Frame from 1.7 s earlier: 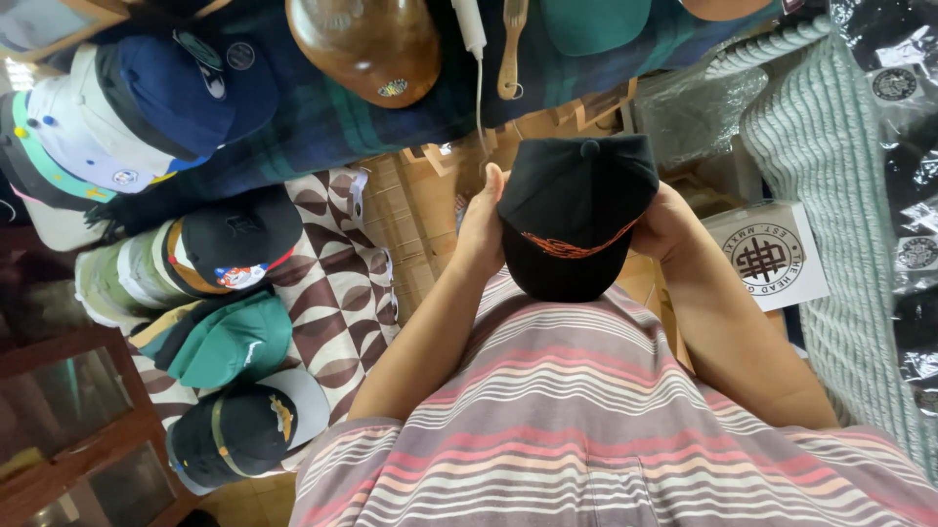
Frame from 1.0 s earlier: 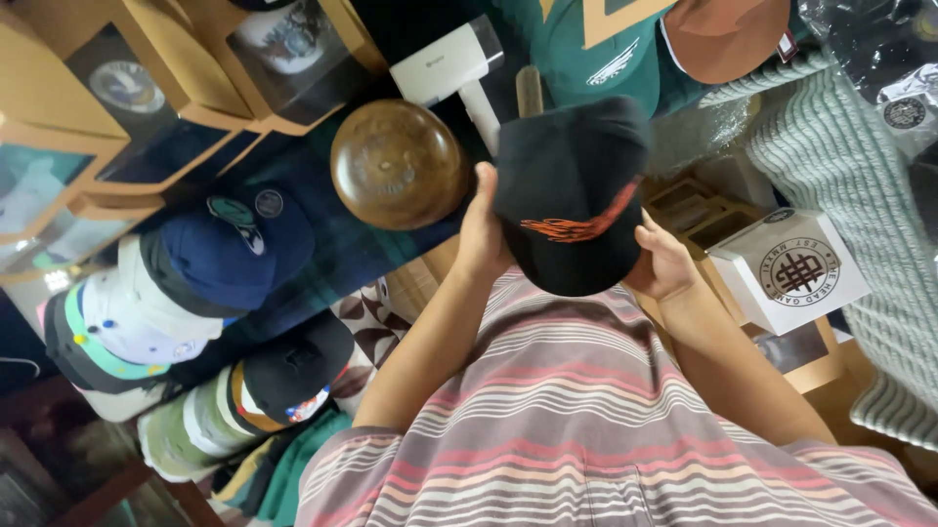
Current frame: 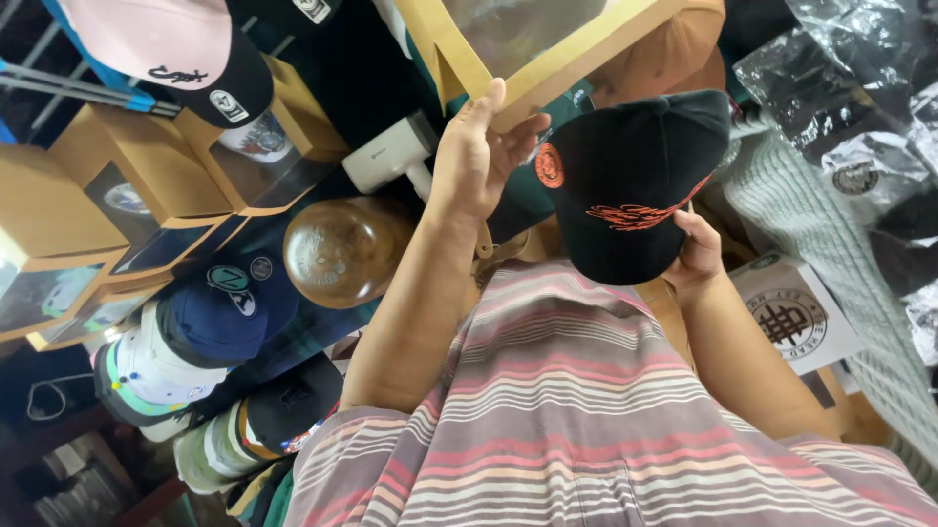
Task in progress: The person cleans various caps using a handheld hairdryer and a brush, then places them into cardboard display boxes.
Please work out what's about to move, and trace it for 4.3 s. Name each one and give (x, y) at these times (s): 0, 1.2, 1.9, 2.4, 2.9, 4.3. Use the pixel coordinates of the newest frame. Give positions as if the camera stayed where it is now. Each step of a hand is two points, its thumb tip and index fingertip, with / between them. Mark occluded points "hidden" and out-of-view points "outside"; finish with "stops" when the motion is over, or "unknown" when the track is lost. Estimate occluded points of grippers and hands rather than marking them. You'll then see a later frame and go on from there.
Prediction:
black cap with orange lettering: (633, 186) (564, 73) (538, 46) (543, 56) (522, 57) (506, 76)
cardboard display box with clear window: (535, 44) (572, 59) (564, 72) (576, 85) (576, 73) (540, 102)
left hand: (499, 84)/(518, 82) (524, 156)/(535, 166) (522, 187)/(538, 197) (529, 191)/(545, 197) (527, 193)/(557, 196) (464, 176)/(464, 169)
right hand: (675, 213)/(659, 179) (602, 91)/(600, 80) (588, 96)/(612, 68) (572, 125)/(591, 63) (492, 92)/(503, 11) (624, 68)/(605, 64)

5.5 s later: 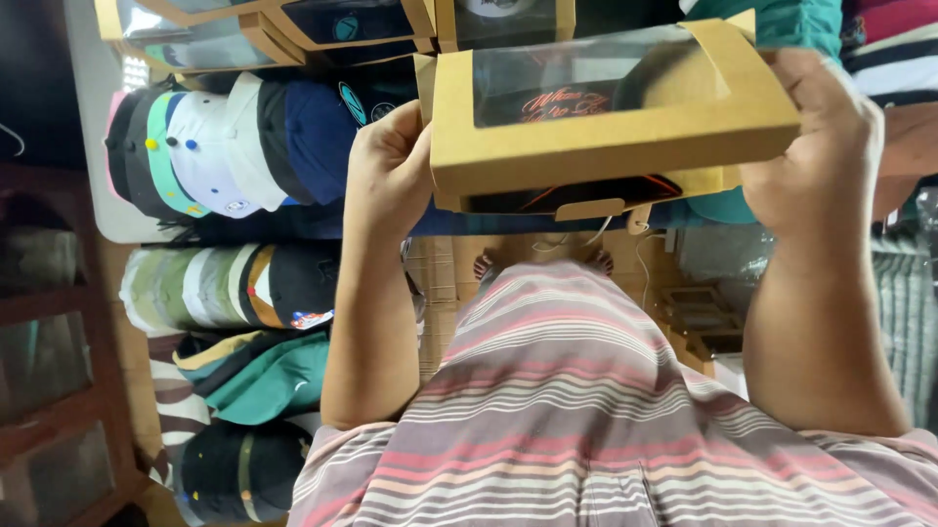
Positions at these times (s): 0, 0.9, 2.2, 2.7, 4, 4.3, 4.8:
black cap with orange lettering: (564, 117) (538, 109) (599, 140) (607, 107) (588, 80) (595, 88) (591, 99)
cardboard display box with clear window: (601, 117) (594, 120) (629, 71) (612, 114) (610, 80) (617, 79) (605, 93)
left hand: (448, 118)/(433, 158) (427, 102)/(414, 114) (502, 60)/(487, 36) (492, 71)/(478, 90) (505, 143)/(510, 104) (528, 172)/(531, 140) (582, 199)/(584, 198)
right hand: (742, 104)/(750, 66) (609, 165)/(646, 130) (720, 91)/outside (758, 198)/(728, 148) (729, 90)/(746, 83) (712, 136)/(740, 109) (705, 156)/(760, 108)

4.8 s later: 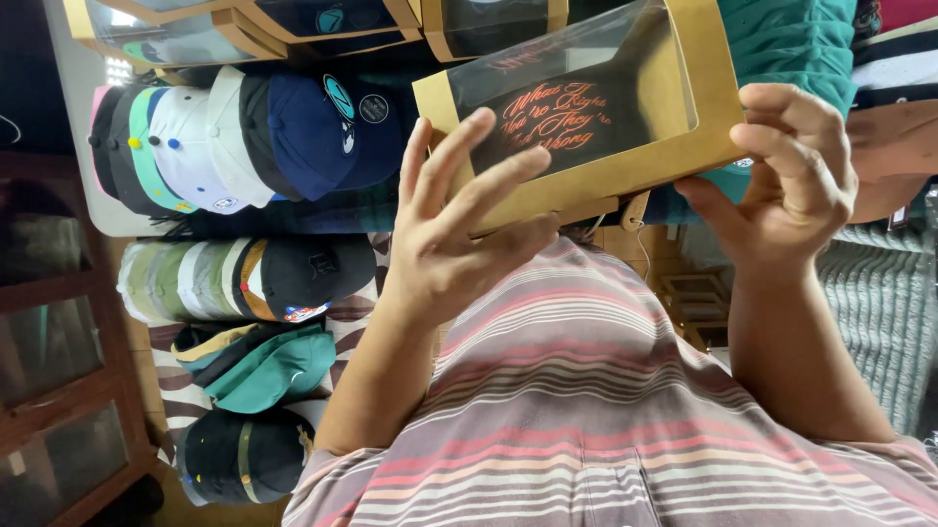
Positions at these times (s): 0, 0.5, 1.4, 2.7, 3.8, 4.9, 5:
black cap with orange lettering: (564, 120) (555, 117) (530, 110) (540, 121) (792, 334) (921, 490) (930, 502)
cardboard display box with clear window: (579, 114) (566, 105) (530, 109) (550, 137) (750, 313) outside outside
left hand: (551, 228)/(554, 227) (546, 205)/(547, 210) (518, 197)/(523, 205) (511, 184)/(457, 133) (761, 432)/(758, 439) outside outside
right hand: (685, 177)/(742, 130) (684, 181)/(723, 151) unknown

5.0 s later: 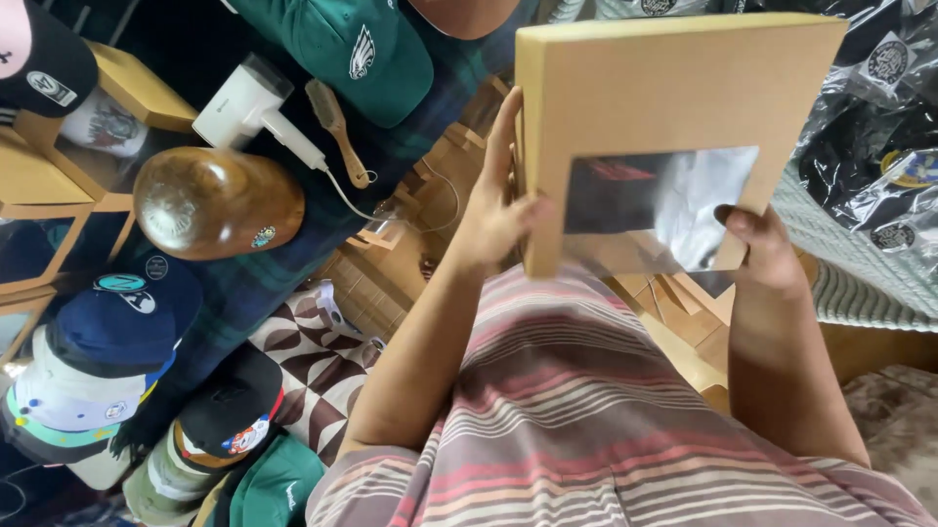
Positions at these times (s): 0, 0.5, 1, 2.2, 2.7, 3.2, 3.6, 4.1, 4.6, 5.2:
black cap with orange lettering: (623, 187) (546, 150) (248, 263) outside outside outside outside outside outside outside
cardboard display box with clear window: (667, 146) (540, 114) (223, 232) outside outside outside outside outside stops
left hand: (547, 196)/(514, 92) (462, 217)/(406, 124) (209, 346)/(176, 294) (133, 407)/(130, 391) (136, 411)/(129, 398) outside outside outside (108, 337)/(107, 324) outside
right hand: (729, 208)/(710, 164) (632, 161)/(603, 125) (339, 221)/(312, 187) outside/(23, 221) outside outside outside outside (189, 195)/(181, 176) (66, 203)/(48, 175)

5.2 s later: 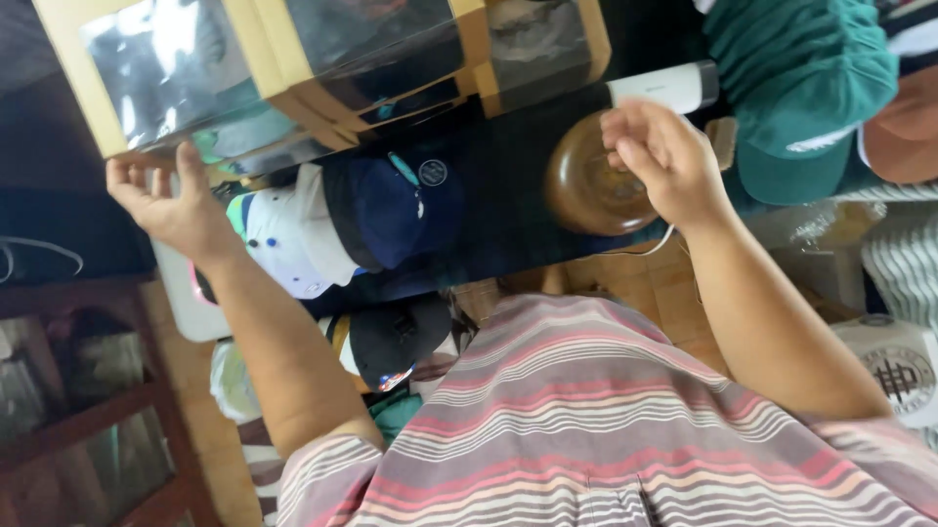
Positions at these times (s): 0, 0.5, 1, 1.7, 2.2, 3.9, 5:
black cap with orange lettering: (374, 29) (382, 57) (371, 36) (392, 48) (392, 48) outside outside
cardboard display box with clear window: (366, 41) (383, 65) (375, 45) (386, 59) (386, 59) outside outside
display box with white and green Eagles cap: (164, 73) (187, 124) (165, 107) (181, 112) (181, 94) (78, 9) (78, 9)
left hand: (183, 143)/(122, 150) (187, 186)/(165, 208) (184, 194)/(144, 206) (186, 179)/(154, 167) (180, 169)/(170, 173) unknown
right hand: (622, 142)/(620, 102) (471, 33)/(481, 15) (468, 41)/(484, 33) (662, 170)/(650, 158) (653, 156)/(638, 148) outside outside

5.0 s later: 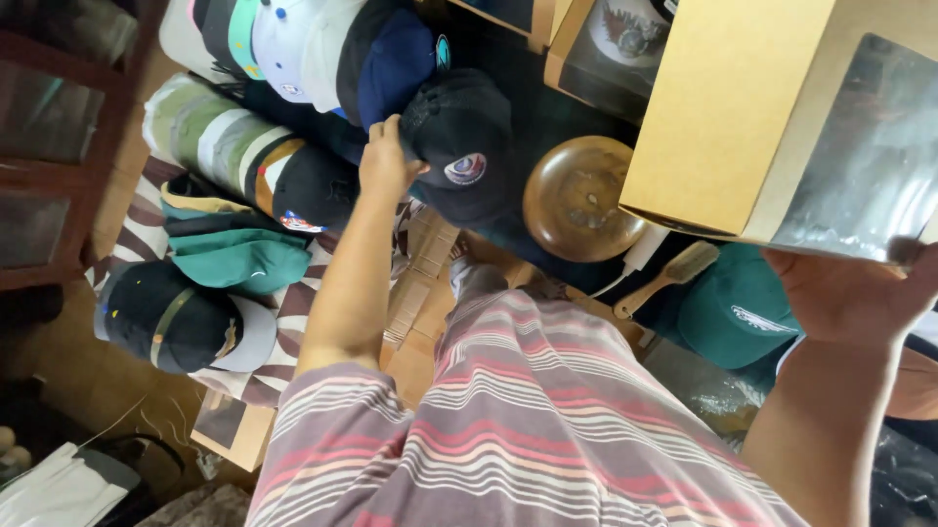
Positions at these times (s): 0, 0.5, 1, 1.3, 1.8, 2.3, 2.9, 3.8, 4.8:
black cap with orange lettering: (865, 161) (675, 34) outside outside hidden hidden hidden hidden outside
cardboard display box with clear window: (791, 124) outside outside outside outside outside outside outside outside
black cap with round emblem: (460, 142) (431, 112) stops
left hand: (426, 168)/(397, 117) (507, 160)/(490, 25) outside outside outside outside outside outside outside
right hand: (909, 246)/(830, 175) (787, 129)/(725, 77) outside outside outside outside outside outside outside

